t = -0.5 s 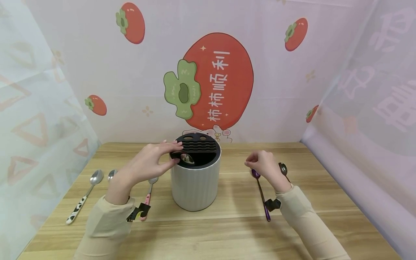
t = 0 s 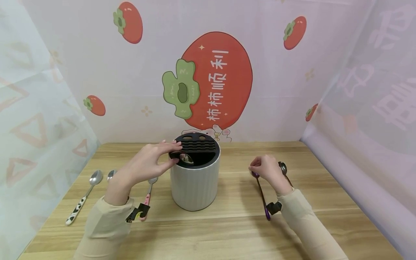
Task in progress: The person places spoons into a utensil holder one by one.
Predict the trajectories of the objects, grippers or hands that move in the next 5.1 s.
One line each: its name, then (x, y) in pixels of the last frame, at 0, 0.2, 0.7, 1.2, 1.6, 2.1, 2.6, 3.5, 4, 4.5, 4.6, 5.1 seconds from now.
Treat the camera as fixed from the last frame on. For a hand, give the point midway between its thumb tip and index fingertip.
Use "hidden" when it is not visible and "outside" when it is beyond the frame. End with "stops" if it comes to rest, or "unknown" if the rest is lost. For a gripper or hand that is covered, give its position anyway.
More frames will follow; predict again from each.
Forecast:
right hand: (251, 168) (252, 170) (257, 176) (259, 181) (260, 186) (260, 188) (260, 188) (259, 189) (260, 188) (260, 186) (260, 186) (260, 182)

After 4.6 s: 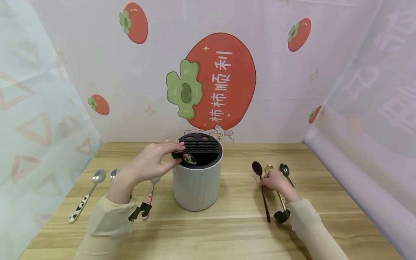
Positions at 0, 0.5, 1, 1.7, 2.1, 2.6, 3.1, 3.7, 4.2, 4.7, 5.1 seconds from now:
long purple metallic spoon: (263, 190) (262, 187) (262, 185) (261, 180) (260, 176) (257, 170) (255, 164) (249, 159) (246, 154) (242, 148) (238, 142)
right hand: (262, 187) (262, 183) (262, 180) (260, 174) (259, 169) (257, 163) (255, 158) (249, 152) (245, 147) (241, 141) (237, 136)

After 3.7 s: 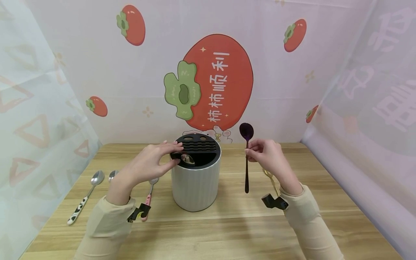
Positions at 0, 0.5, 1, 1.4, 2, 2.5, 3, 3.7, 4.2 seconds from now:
long purple metallic spoon: (247, 158) (244, 153) (239, 147) (235, 142) (231, 136) (228, 130) (224, 124) (216, 119) (212, 125)
right hand: (247, 152) (243, 147) (239, 141) (235, 136) (230, 129) (227, 124) (222, 118) (214, 113) (211, 119)

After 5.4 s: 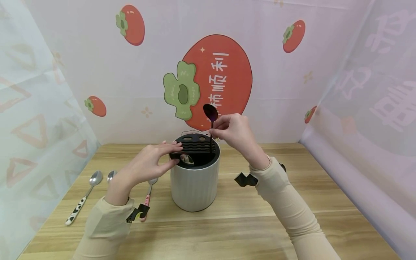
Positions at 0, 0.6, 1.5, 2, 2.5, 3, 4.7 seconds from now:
long purple metallic spoon: (211, 136) (211, 139) (211, 144) (193, 147) stops
right hand: (211, 131) (211, 136) (213, 142) (227, 143) (239, 149) (247, 155) (269, 173)

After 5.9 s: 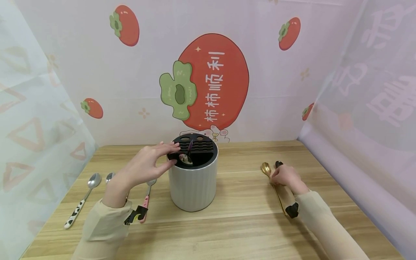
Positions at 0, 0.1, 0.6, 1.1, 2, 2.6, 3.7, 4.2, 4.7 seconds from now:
long gold spoon: (275, 189) (275, 189) (275, 189) (275, 188) (274, 188) (273, 189) (272, 186) (270, 183) (268, 180)
right hand: (273, 183) (273, 184) (273, 185) (274, 185) (273, 185) (271, 186) (270, 184) (270, 181) (268, 177)

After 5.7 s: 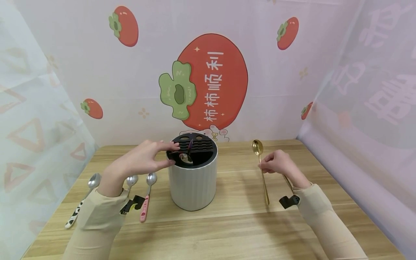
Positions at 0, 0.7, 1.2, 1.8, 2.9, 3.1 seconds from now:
long gold spoon: (263, 172) (256, 166) (248, 158) (239, 148) (229, 135) (227, 132)
right hand: (261, 167) (256, 161) (248, 153) (240, 144) (228, 133) (226, 130)

